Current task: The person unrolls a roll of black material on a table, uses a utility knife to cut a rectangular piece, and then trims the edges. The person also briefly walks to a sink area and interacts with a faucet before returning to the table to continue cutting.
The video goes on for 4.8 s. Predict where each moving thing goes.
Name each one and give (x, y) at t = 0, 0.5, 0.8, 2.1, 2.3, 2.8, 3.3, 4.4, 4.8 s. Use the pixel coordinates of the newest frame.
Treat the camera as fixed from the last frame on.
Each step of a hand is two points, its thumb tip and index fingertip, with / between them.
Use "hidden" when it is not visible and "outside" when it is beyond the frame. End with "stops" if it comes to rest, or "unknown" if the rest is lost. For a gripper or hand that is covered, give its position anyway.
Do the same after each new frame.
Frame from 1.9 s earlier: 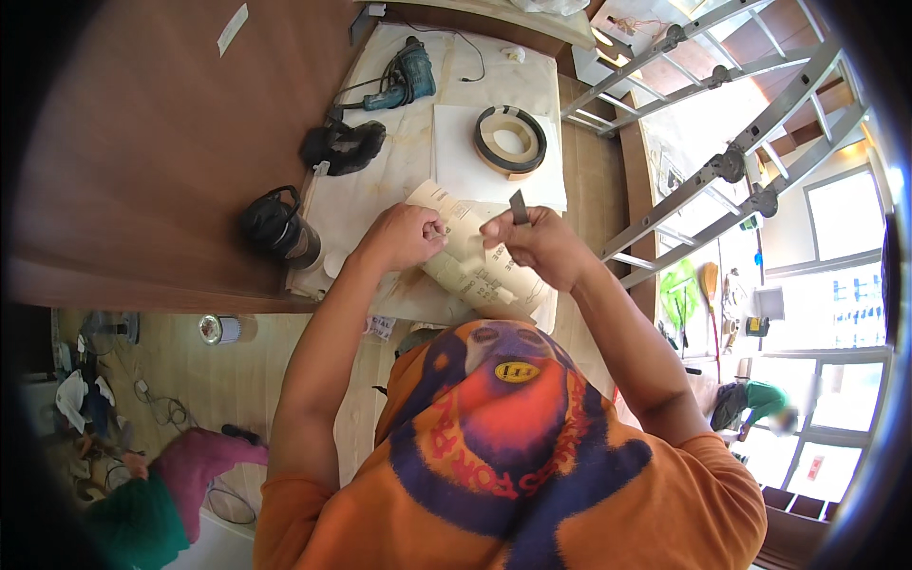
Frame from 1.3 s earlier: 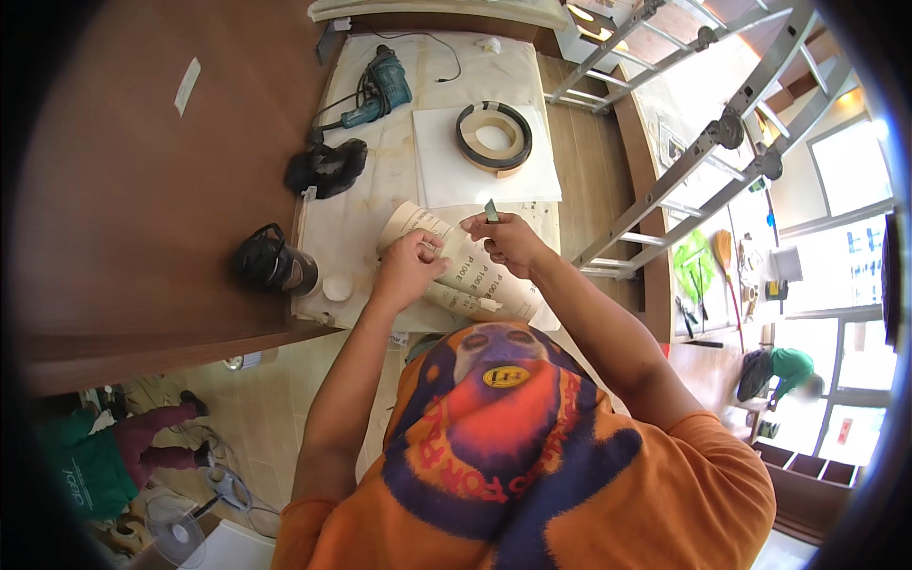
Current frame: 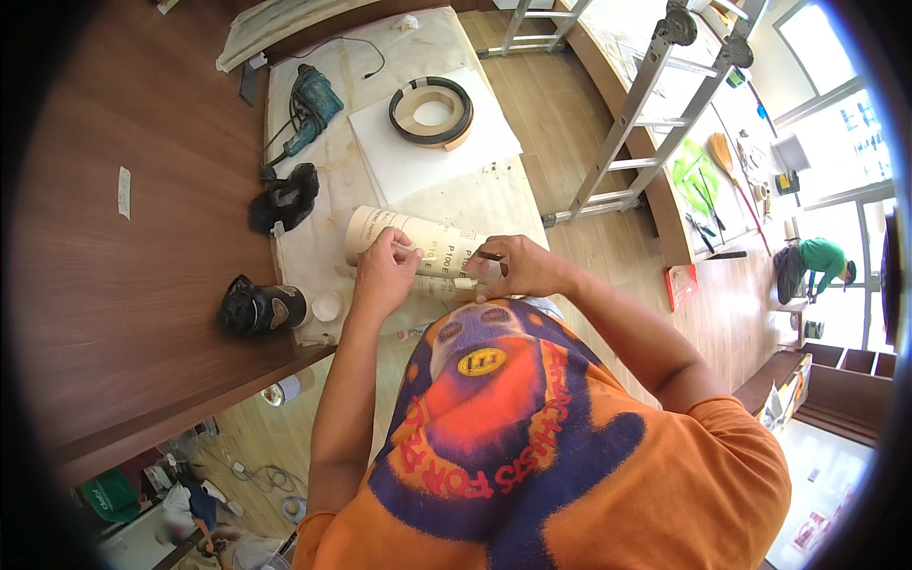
roll of black sandpaper with beige printed backing: (428, 248) (429, 244) (430, 244) (432, 235) (434, 241) (430, 247) (437, 270) (432, 257) (438, 265)
small utility knife blade: (489, 256) (488, 262) (499, 252) hidden hidden hidden (492, 223) (501, 214) (495, 215)
left hand: (420, 254)/(406, 248) (454, 291)/(445, 269) (466, 289)/(456, 271) (441, 268)/(438, 268) (448, 267)/(445, 268) (455, 292)/(452, 292) (459, 322)/(444, 309) (484, 281)/(481, 276) (491, 315)/(479, 304)
right hand: (483, 291)/(475, 266) (476, 283)/(478, 278) (484, 260)/(492, 270) (483, 319)/(471, 314) (484, 333)/(471, 330) (502, 290)/(494, 283) (486, 257)/(484, 252) (483, 246)/(488, 234) (481, 243)/(485, 233)

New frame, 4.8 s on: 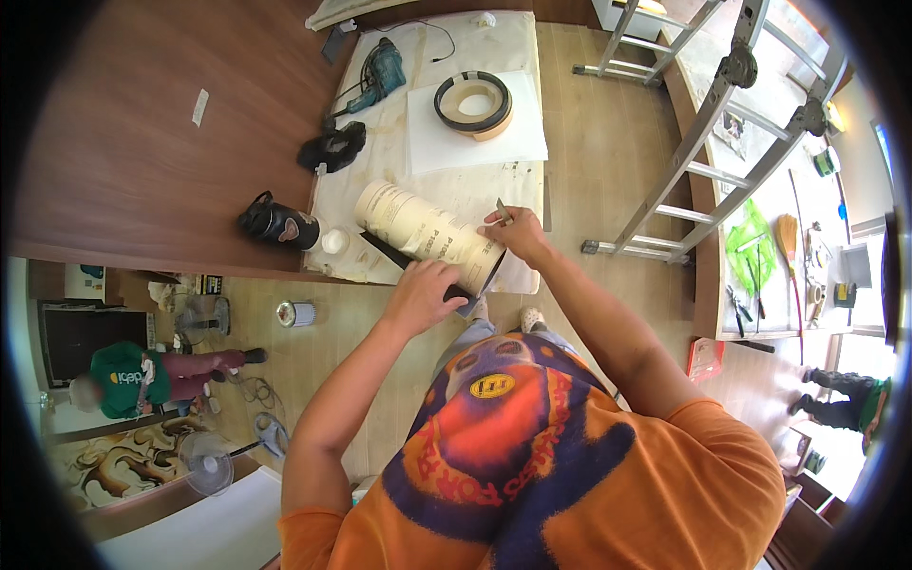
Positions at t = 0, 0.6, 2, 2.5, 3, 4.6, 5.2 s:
roll of black sandpaper with beige printed backing: (430, 237) (425, 239) (456, 198) (476, 166) (465, 189) (464, 205) (463, 207)
left hand: (458, 296)/(449, 281) (420, 301)/(419, 283) (455, 261)/(463, 229) (457, 251)/(466, 221) (429, 243)/(441, 217) (428, 244)/(431, 217) (424, 238)/(429, 211)
right hand: (479, 232)/(490, 226) (474, 283)/(486, 260) (477, 268)/(477, 247) (474, 262)/(479, 243) (470, 271)/(481, 249) (440, 253)/(440, 233) (461, 259)/(461, 241)

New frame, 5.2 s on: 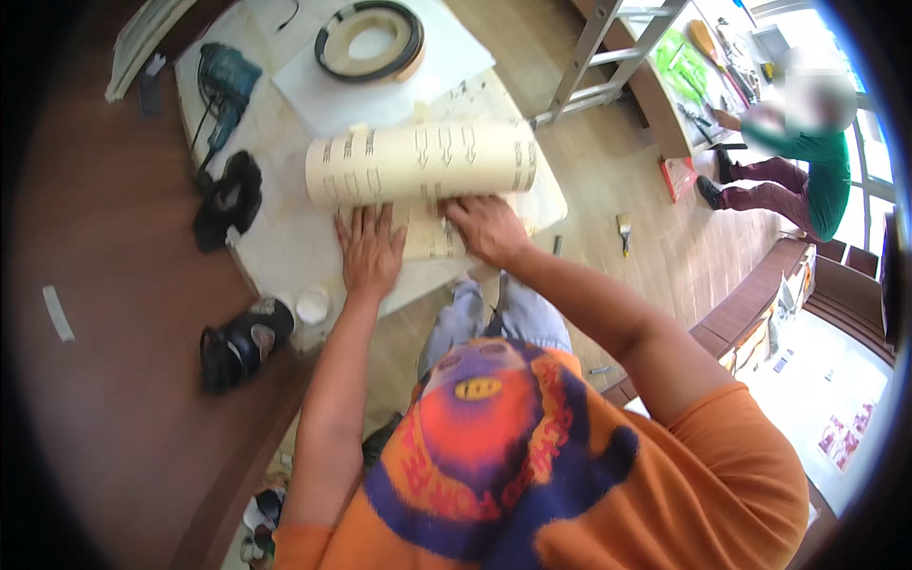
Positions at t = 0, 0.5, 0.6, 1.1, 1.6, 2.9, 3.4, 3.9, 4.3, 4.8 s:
roll of black sandpaper with beige printed backing: (420, 162) (417, 156) (419, 155) (417, 129) (418, 153) (416, 145) (409, 125) (414, 132) (415, 144) (422, 177)
small utility knife blade: hidden hidden hidden hidden hidden hidden (566, 186) (536, 180) (525, 234) (530, 248)
left hand: (398, 223)/(382, 191) (377, 229)/(371, 200) (381, 216)/(372, 189) (404, 230)/(362, 180) (329, 239)/(318, 204) (396, 296)/(381, 244) (383, 261)/(344, 214) (358, 230)/(350, 201) (404, 279)/(400, 252) (481, 246)/(491, 209)
right hand: (458, 220)/(444, 201) (404, 223)/(399, 212) (403, 214)/(400, 202) (507, 194)/(527, 177) (515, 206)/(524, 183) (531, 238)/(524, 216) (529, 203)/(548, 189) (529, 178)/(519, 169) (531, 236)/(516, 225) (542, 262)/(525, 223)

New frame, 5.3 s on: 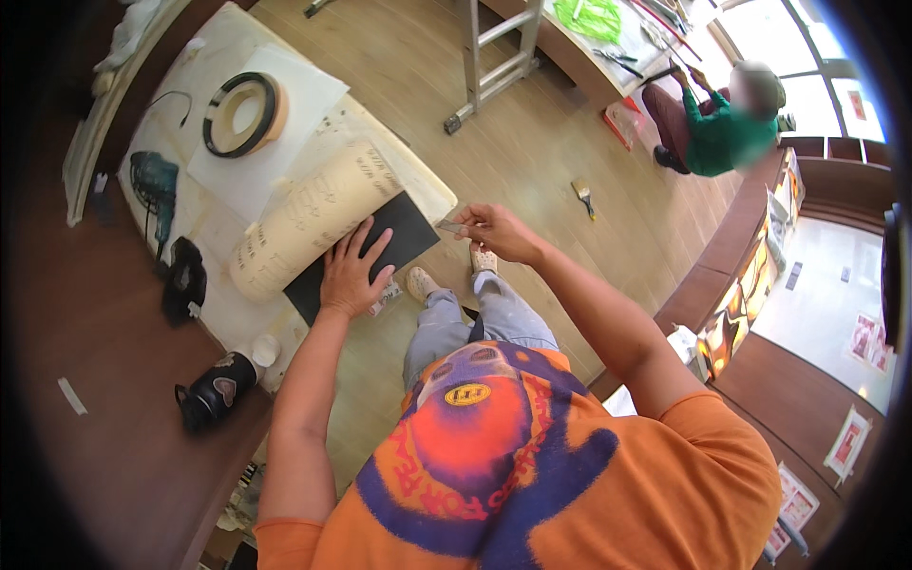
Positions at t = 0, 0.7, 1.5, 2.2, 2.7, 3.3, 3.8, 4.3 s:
roll of black sandpaper with beige printed backing: (316, 221) (321, 222) (317, 221) (318, 221) (319, 214) (319, 213) (318, 215) (301, 233)
small utility knife blade: (452, 227) (442, 236) (440, 245) (427, 253) (403, 267) (350, 315) (354, 357) (483, 253)
left hand: (389, 269)/(388, 230) (381, 274)/(382, 235) (383, 266)/(387, 230) (377, 256)/(389, 227) (367, 244)/(381, 218) (364, 242)/(378, 217) (372, 248)/(374, 218) (374, 350)/(357, 328)
right hand: (460, 231)/(454, 227) (453, 233)/(444, 236) (451, 243)/(448, 242) (437, 256)/(439, 261) (405, 269)/(406, 269) (356, 316)/(358, 316) (361, 360)/(357, 359) (496, 271)/(492, 270)

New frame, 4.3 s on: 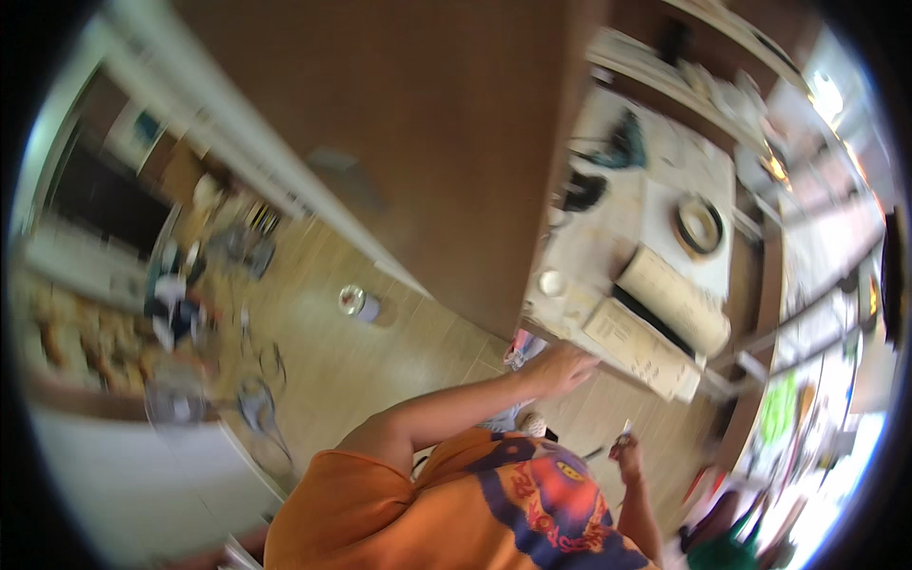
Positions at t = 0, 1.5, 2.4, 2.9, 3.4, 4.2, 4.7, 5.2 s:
small utility knife blade: (626, 429) hidden (314, 301) (307, 272) (316, 250) (395, 159) (392, 177) (395, 176)
dark brown door with chrome lever handle: hidden (320, 84) (320, 84) (320, 84) (320, 84) (284, 32) stops
left hand: (584, 380)/(594, 361) (83, 282)/(92, 270) (142, 135)/(146, 131) (169, 98)/(173, 98) (214, 48)/(214, 47) (325, 59)/(320, 66) stops
right hand: (615, 444)/(614, 441) (404, 292)/(407, 294) (310, 304)/(309, 308) (302, 277)/(301, 278) (307, 255)/(308, 254) (390, 159)/(393, 159) (389, 179)/(391, 178) (394, 179)/(392, 179)

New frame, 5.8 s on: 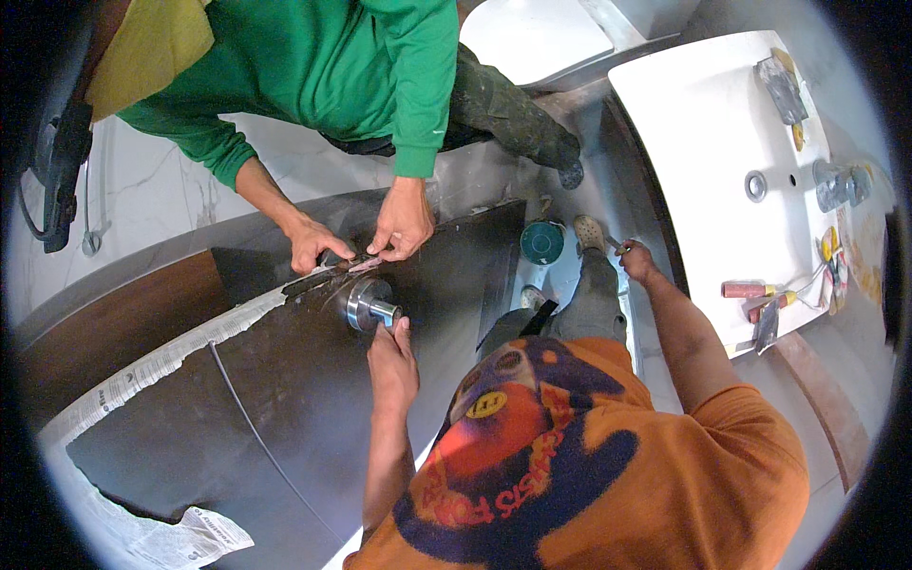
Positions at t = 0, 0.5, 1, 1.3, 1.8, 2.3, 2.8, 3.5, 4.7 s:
small utility knife blade: (620, 248) (629, 252) (617, 281) (592, 328) (614, 388) (616, 400) (616, 428) (614, 466) (651, 535)
dark brown door with chrome lever handle: (278, 396) (272, 379) (286, 354) (283, 338) (309, 296) (337, 388) stops
left hand: (401, 318)/(400, 330) (396, 308)/(396, 323) (404, 268)/(407, 278) (398, 251)/(397, 255) (398, 221)/(397, 215) (477, 382)/(483, 366) (619, 496)/(652, 478) (638, 473)/(656, 470) (556, 413)/(561, 404)
right hand: (618, 258)/(616, 255) (628, 262)/(626, 262) (610, 286)/(611, 281) (598, 332)/(596, 328) (608, 396)/(611, 388) (614, 407)/(610, 405) (621, 410)/(621, 408) (612, 471)/(610, 467) (661, 552)/(659, 544)

